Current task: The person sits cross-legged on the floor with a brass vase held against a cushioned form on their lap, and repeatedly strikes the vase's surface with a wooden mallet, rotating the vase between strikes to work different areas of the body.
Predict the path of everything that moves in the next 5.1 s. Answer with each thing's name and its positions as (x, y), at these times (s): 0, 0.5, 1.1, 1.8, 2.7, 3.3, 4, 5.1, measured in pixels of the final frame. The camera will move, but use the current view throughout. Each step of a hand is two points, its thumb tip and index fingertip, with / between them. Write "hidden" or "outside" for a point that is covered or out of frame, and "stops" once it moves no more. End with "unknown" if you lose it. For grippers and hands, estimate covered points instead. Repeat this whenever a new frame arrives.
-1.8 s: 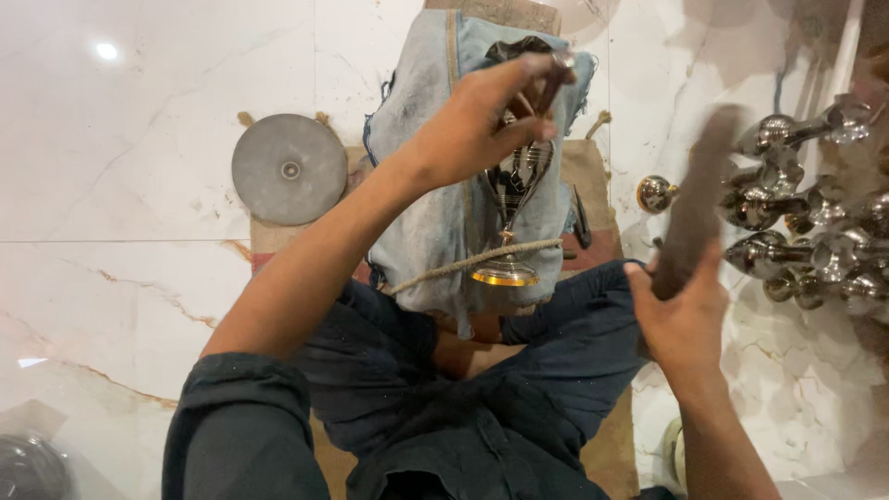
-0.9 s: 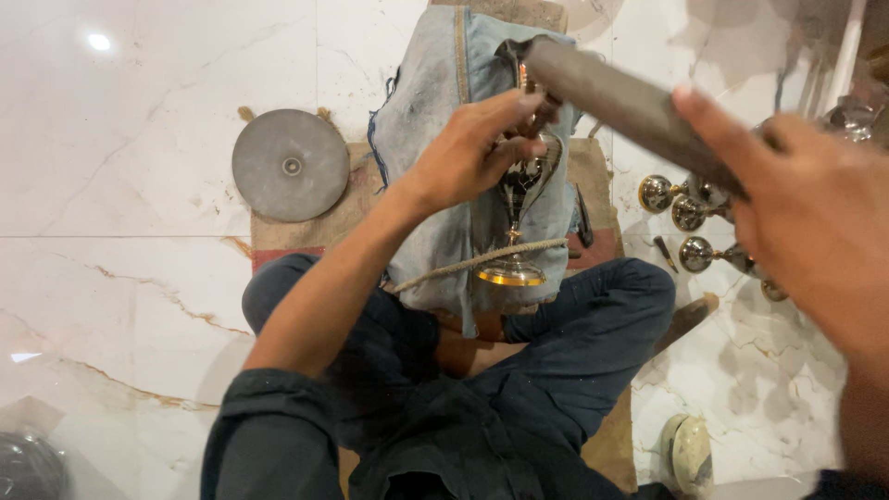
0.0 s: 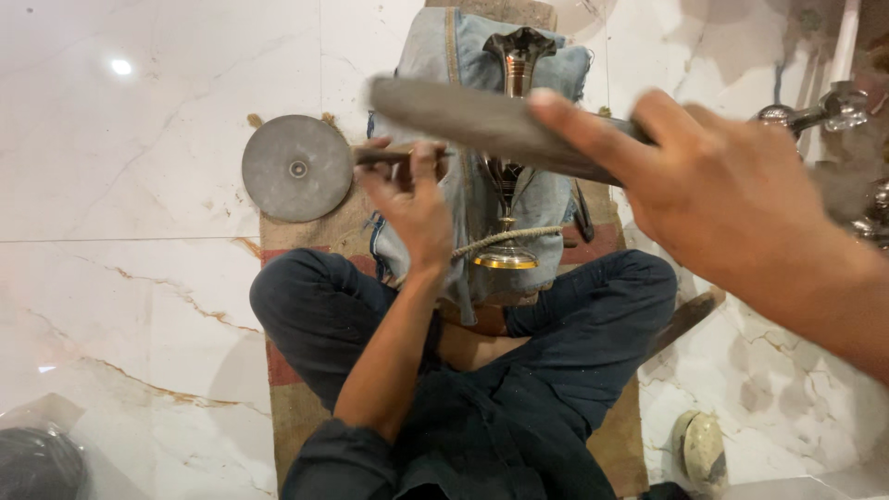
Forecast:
flat wooden mallet stick: (590, 144) (561, 256) (646, 186) (737, 154) (657, 179) (690, 125) (696, 174) (755, 165)
small metal chisel: (400, 156) (495, 219) (514, 115) (559, 125) (553, 111) (513, 119) hidden (564, 144)
left hand: (421, 153)/(395, 142) (525, 214)/(504, 199) (533, 137)/(524, 89) (552, 148)/(579, 103) (548, 140)/(572, 86) (531, 140)/(524, 111) (496, 175)/(487, 165) (552, 165)/(578, 130)
right hand: (650, 151)/(550, 109) (517, 292)/(547, 243) (663, 217)/(640, 149) (717, 174)/(758, 108) (647, 211)/(676, 144) (703, 159)/(669, 56) (673, 176)/(569, 159) (682, 219)/(727, 145)

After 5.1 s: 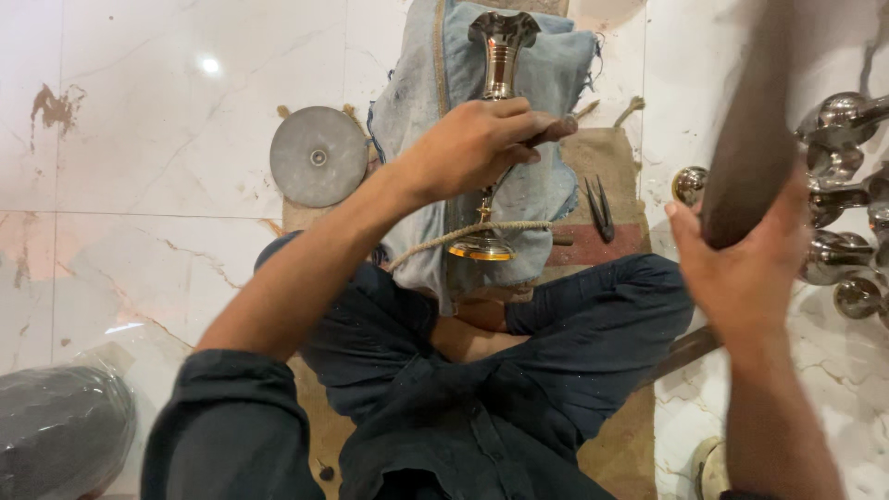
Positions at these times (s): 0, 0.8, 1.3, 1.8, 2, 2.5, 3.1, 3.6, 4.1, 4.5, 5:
flat wooden mallet stick: (747, 160) (607, 222) (669, 97) (588, 146) (613, 190) (534, 234) (569, 245) (587, 254) (635, 278) (611, 283) (686, 214)
small metal chisel: (545, 135) (494, 108) (490, 118) (460, 172) (460, 175) (463, 182) (437, 188) (545, 142) (558, 168) (551, 177) (469, 110)
left hand: (532, 156)/(559, 120) (511, 136)/(508, 84) (507, 143)/(502, 103) (488, 161)/(471, 140) (487, 177)/(480, 159) (494, 170)/(469, 162) (461, 182)/(438, 171) (539, 168)/(576, 129) (529, 181)/(575, 153) (527, 185)/(580, 174) (503, 124)/(489, 89)
right hand: (669, 219)/(711, 136) (599, 257)/(619, 191) (671, 153)/(671, 43) (593, 138)/(466, 95) (584, 175)/(477, 143) (551, 219)/(449, 212) (499, 278)/(534, 240) (564, 277)/(628, 205) (601, 310)/(631, 277) (575, 311)/(605, 284) (634, 270)/(694, 212)

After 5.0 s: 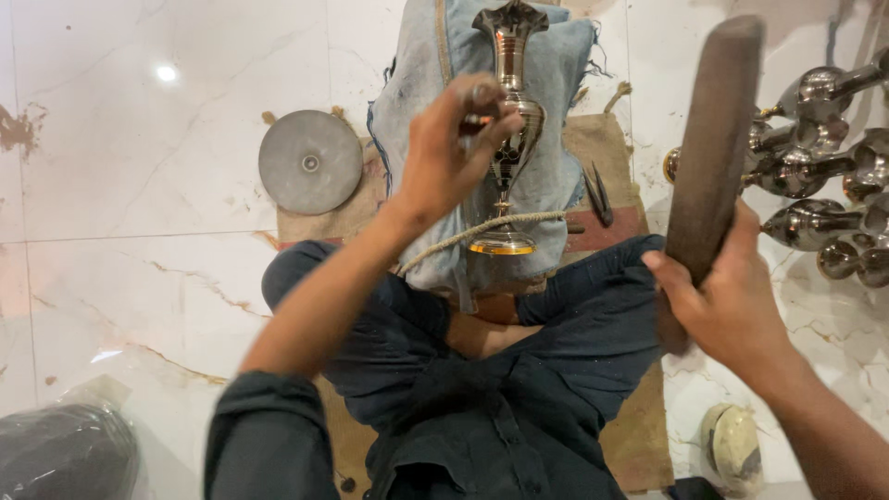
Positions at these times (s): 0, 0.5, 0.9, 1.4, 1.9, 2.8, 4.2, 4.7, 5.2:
flat wooden mallet stick: (706, 194) (604, 141) (673, 183) (669, 256) (570, 246) (747, 217) (680, 138) (669, 199) (601, 213)
small metal chisel: (486, 106) (471, 141) (529, 133) (507, 45) (450, 181) (563, 151) (486, 144) (549, 142) (574, 121)
left hand: (521, 118)/(508, 83) (504, 146)/(480, 128) (534, 151)/(547, 112) (529, 96)/(535, 46) (473, 178)/(443, 158) (541, 165)/(582, 138) (516, 144)/(502, 127) (539, 162)/(569, 131) (554, 146)/(599, 91)
right hand: (658, 253)/(711, 192) (636, 222)/(659, 108) (678, 247)/(717, 150) (614, 297)/(665, 238) (546, 299)/(574, 238) (645, 230)/(709, 192) (700, 171)/(605, 87) (672, 206)/(724, 170) (595, 236)/(636, 167)

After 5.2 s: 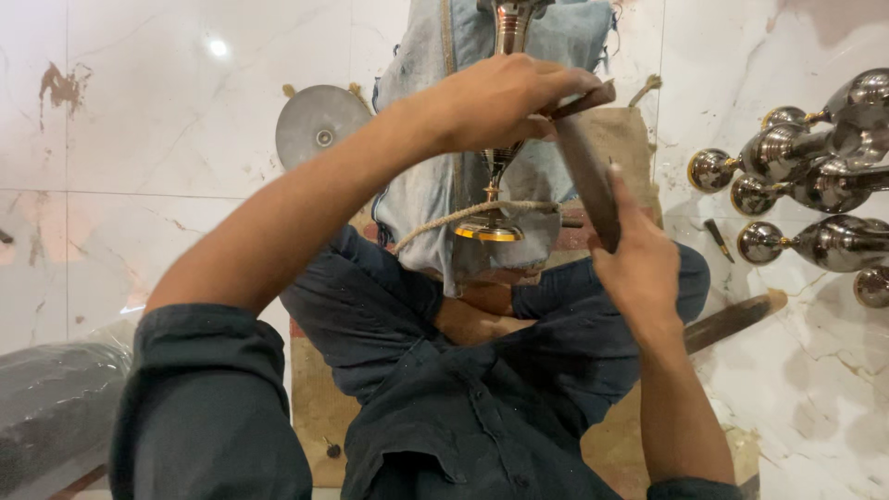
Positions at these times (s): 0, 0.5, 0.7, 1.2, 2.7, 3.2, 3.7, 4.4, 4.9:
flat wooden mallet stick: (601, 208) (721, 191) (738, 147) (666, 135) (708, 145) (638, 219) (573, 228) (625, 216) (759, 165)
small metal chisel: (574, 107) (567, 126) (553, 107) (486, 115) (543, 101) (564, 110) (454, 157) (580, 98) (571, 103)
left hand: (553, 133)/(601, 77) (547, 143)/(593, 110) (537, 135)/(576, 89) (514, 121)/(495, 103) (540, 124)/(563, 78) (556, 133)/(595, 95) (475, 160)/(452, 138) (548, 126)/(594, 80) (547, 125)/(593, 85)
right hand: (594, 232)/(642, 162) (642, 215)/(715, 174) (668, 184)/(724, 149) (693, 187)/(650, 77) (700, 164)/(757, 73) (625, 243)/(679, 182) (518, 251)/(556, 217) (611, 258)/(650, 185) (653, 208)/(738, 150)

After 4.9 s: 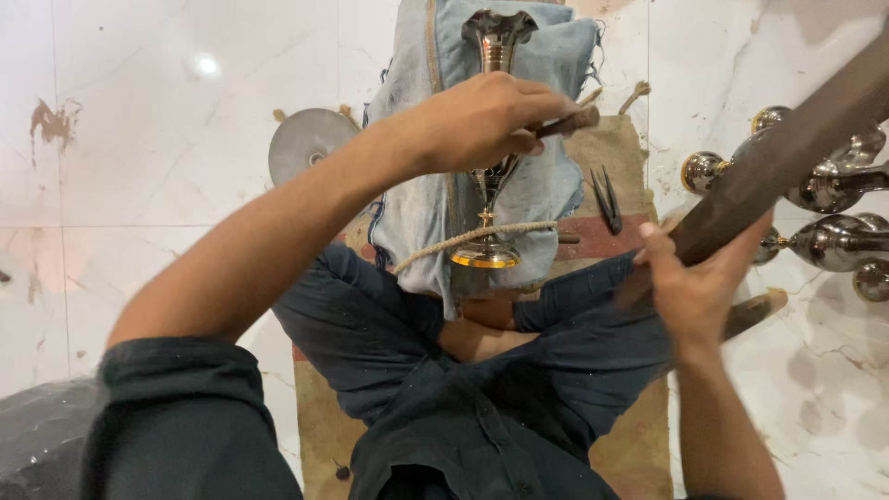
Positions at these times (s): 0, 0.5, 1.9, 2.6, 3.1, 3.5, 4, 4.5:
flat wooden mallet stick: (750, 181) (654, 129) (733, 128) (692, 180) (740, 220) (679, 277) (663, 253) (682, 201)
small metal chisel: (560, 126) (480, 124) (526, 115) (494, 32) (572, 130) (564, 181) (581, 136) (570, 121)
left hand: (538, 148)/(581, 109) (503, 140)/(487, 121) (529, 136)/(538, 99) (526, 80)/(527, 36) (542, 156)/(578, 118) (532, 179)/(570, 185) (543, 152)/(595, 120) (540, 145)/(581, 106)
right hand: (648, 225)/(729, 167) (693, 185)/(624, 85) (719, 177)/(728, 59) (622, 247)/(685, 180) (663, 241)/(751, 202) (602, 275)/(644, 270) (602, 276)/(695, 252) (635, 241)/(725, 175)

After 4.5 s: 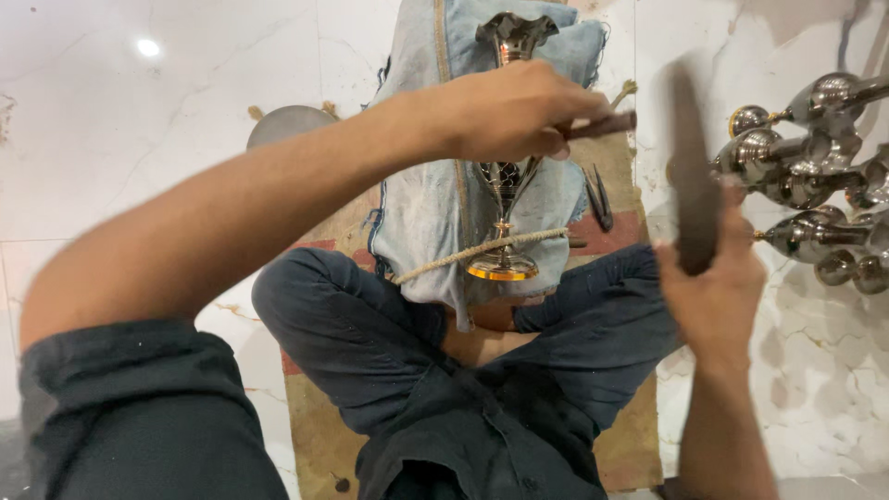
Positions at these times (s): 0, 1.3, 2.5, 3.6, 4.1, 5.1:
flat wooden mallet stick: (697, 208) (669, 115) (796, 112) (616, 259) (581, 254) (759, 90)
small metal chisel: (592, 129) (471, 127) (553, 95) (491, 233) (518, 230) (551, 90)
left hand: (560, 153)/(603, 114) (500, 127)/(481, 113) (552, 128)/(561, 84) (526, 222)/(509, 202) (550, 238)/(537, 212) (550, 123)/(567, 57)
right hand: (648, 247)/(742, 185) (696, 139)/(630, 23) (744, 164)/(818, 44) (544, 294)/(594, 246) (541, 289)/(564, 238) (743, 137)/(774, 39)

